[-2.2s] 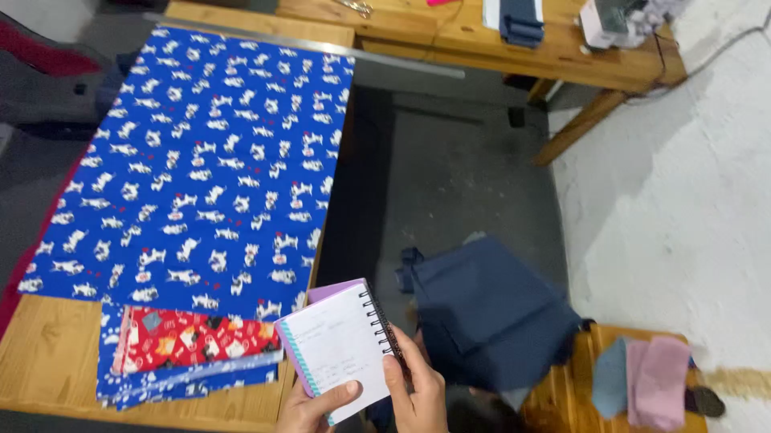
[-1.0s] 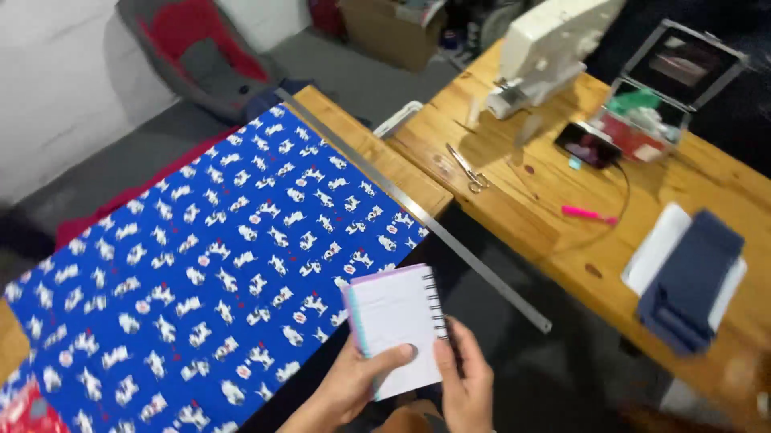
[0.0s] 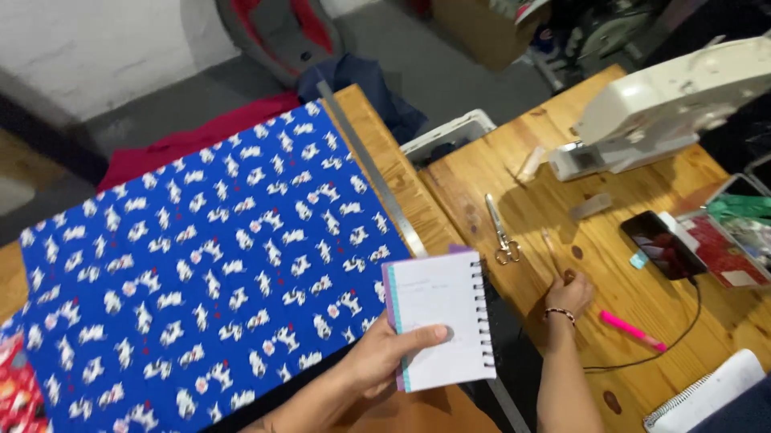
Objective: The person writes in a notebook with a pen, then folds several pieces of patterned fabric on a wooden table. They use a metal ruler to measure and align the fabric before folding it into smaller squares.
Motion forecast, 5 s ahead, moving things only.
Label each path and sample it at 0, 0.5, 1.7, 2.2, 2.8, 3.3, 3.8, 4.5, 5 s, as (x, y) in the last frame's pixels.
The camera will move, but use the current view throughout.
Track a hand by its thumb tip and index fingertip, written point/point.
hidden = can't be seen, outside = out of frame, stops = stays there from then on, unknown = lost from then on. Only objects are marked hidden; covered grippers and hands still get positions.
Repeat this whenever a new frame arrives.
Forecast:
small spiral notebook with purple cover: (438, 319) (445, 297) (432, 289) (433, 294) (437, 304) (432, 305) (432, 304) (444, 300) (446, 301)
orange ballpoint pen: (554, 257) (647, 319) (483, 348) (443, 353) (445, 371) (447, 371) (447, 372) (486, 385) (482, 385)
left hand: (445, 338)/(451, 306) (453, 310)/(455, 279) (441, 312)/(449, 285) (435, 319)/(445, 295) (441, 355)/(448, 311) (443, 354)/(449, 315) (444, 355)/(451, 316) (423, 341)/(447, 316) (432, 338)/(453, 310)
right hand: (557, 275)/(567, 271) (581, 284)/(588, 281) (448, 321)/(444, 317) (424, 325)/(437, 326) (428, 343)/(438, 347) (432, 345)/(441, 347) (432, 344)/(440, 344) (426, 339)/(437, 337) (429, 341)/(440, 338)

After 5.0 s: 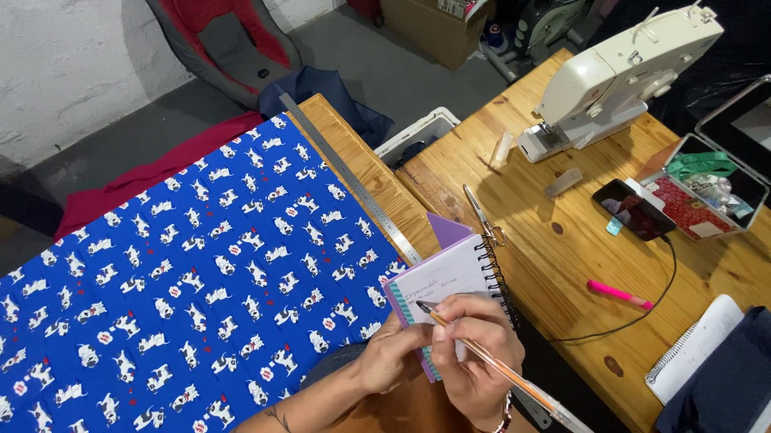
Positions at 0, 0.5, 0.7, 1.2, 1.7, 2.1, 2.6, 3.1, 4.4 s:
small spiral notebook with purple cover: (446, 291) (441, 295) (439, 301) (440, 304) (448, 303) (434, 299) (435, 296) (432, 293) (435, 265)
orange ballpoint pen: (501, 367) (511, 362) (518, 360) (529, 355) (550, 395) (573, 398) (565, 389) (541, 379) (471, 372)
left hand: (438, 330)/(454, 300) (437, 330)/(450, 296) (438, 330)/(446, 293) (439, 328)/(449, 292) (436, 326)/(451, 295) (423, 310)/(436, 280) (409, 302)/(430, 278) (404, 299)/(425, 276) (378, 268)/(428, 251)
right hand: (440, 332)/(450, 327) (453, 319)/(462, 319) (461, 316)/(468, 317) (472, 308)/(480, 311) (494, 372)/(512, 374) (494, 362)/(514, 367) (489, 354)/(511, 360) (490, 342)/(499, 344) (429, 331)/(480, 268)

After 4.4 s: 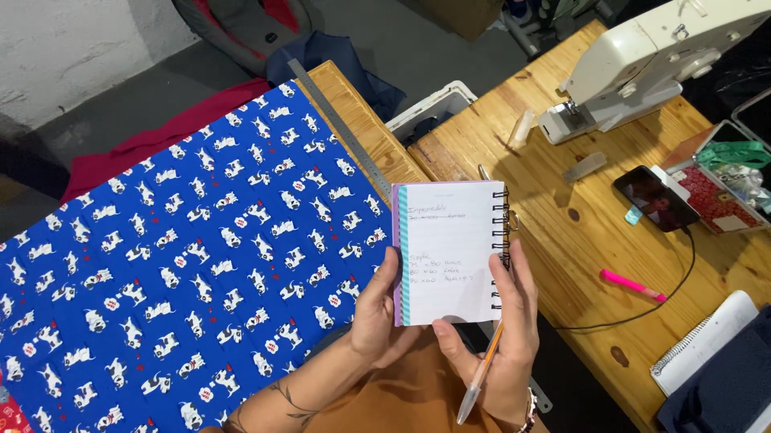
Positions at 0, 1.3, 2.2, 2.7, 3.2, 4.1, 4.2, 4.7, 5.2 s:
small spiral notebook with purple cover: (449, 253) (439, 253) (444, 255) (448, 260) (444, 303) outside outside outside outside
orange ballpoint pen: (483, 367) (467, 366) (467, 363) (471, 369) (493, 419) outside outside outside outside
left hand: (388, 252)/(442, 236) (379, 254)/(436, 239) (385, 254)/(437, 241) (390, 263)/(437, 245) (383, 318)/(429, 281) outside/(380, 425) outside/(372, 428) outside/(236, 421) outside/(120, 399)
right hand: (441, 321)/(498, 259) (425, 318)/(483, 256) (419, 321)/(486, 257) (420, 328)/(489, 261) (431, 383)/(484, 301) outside outside outside outside/(93, 431)

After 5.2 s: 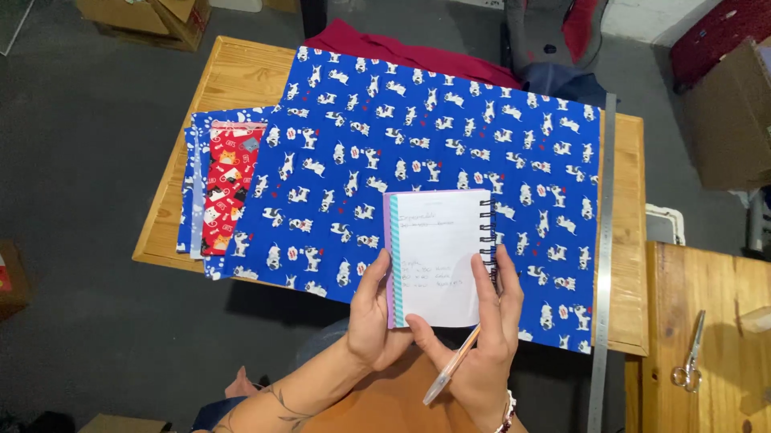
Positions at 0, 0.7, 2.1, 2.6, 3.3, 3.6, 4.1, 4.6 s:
small spiral notebook with purple cover: (438, 257) (416, 208) (442, 196) (451, 219) (420, 214) (426, 200) (411, 194) (399, 200)
orange ballpoint pen: (454, 362) (417, 296) (502, 326) (524, 325) (537, 318) (538, 323) (500, 332) (507, 336)
left hand: (384, 253)/(439, 241) (366, 200)/(420, 193) (354, 239)/(399, 196) (389, 245)/(407, 216) (343, 215)/(380, 190) (272, 210)/(372, 189) (384, 231)/(414, 227) (397, 250)/(398, 218)
right hand: (414, 316)/(479, 259) (387, 260)/(451, 205) (485, 254)/(497, 243) (507, 246)/(516, 242) (472, 260)/(486, 274) (486, 253)/(504, 264) (459, 257)/(480, 271) (454, 263)/(498, 238)

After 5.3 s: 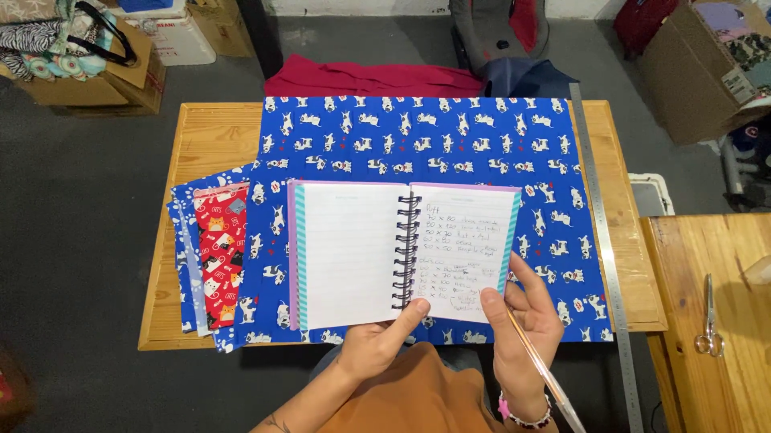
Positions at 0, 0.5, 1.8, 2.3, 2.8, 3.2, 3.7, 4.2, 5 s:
small spiral notebook with purple cover: (405, 254) (406, 253) (395, 246) (402, 254) (462, 277) (532, 303) (553, 344) (580, 358) (559, 361)
orange ballpoint pen: (541, 363) (536, 364) (550, 348) (580, 270) (634, 294) stops
long metal ruler: (607, 250) (607, 250) (607, 250) (607, 250) (607, 250) (607, 250) (695, 321) (707, 355) (725, 368)
left hand: (426, 304)/(389, 338) (423, 307)/(429, 311) (420, 296)/(426, 315) (432, 308)/(433, 301) (486, 330)/(485, 327) (558, 363)/(553, 342) (584, 406)/(581, 402) (614, 425)/(607, 427) (597, 421)/(585, 410)
right hand: (486, 294)/(510, 256) (483, 295)/(508, 257) (552, 299)/(525, 251) (547, 276)/(555, 266) (637, 315)/(638, 314) (644, 328)/(659, 330) (622, 342)/(612, 361) (615, 376)/(604, 387) (619, 376)/(606, 390)

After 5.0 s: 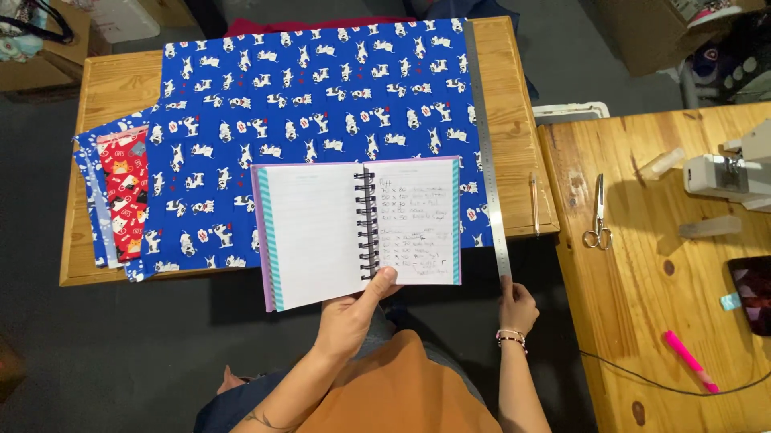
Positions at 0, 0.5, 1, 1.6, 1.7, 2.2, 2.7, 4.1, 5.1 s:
small spiral notebook with purple cover: (365, 229) (364, 234) (363, 239) (362, 239) (358, 242) (321, 257) (312, 262) (349, 249) (359, 256)
long metal ruler: (494, 210) (495, 207) (496, 209) (399, 195) (395, 208) (414, 205) (392, 200) (346, 208) (346, 208)
left hand: (392, 274)/(397, 273) (391, 284)/(396, 282) (391, 289)/(394, 281) (381, 292)/(392, 297) (374, 293)/(381, 283) (343, 305)/(354, 295) (334, 308)/(344, 293) (370, 297)/(387, 295) (374, 304)/(383, 288)
right hand: (507, 276)/(500, 293) (507, 271)/(502, 288) (507, 271)/(500, 289) (469, 250)/(472, 261) (458, 236)/(461, 236) (442, 205)/(462, 212) (430, 202)/(455, 195) (417, 280)/(419, 250) (356, 304)/(372, 249)

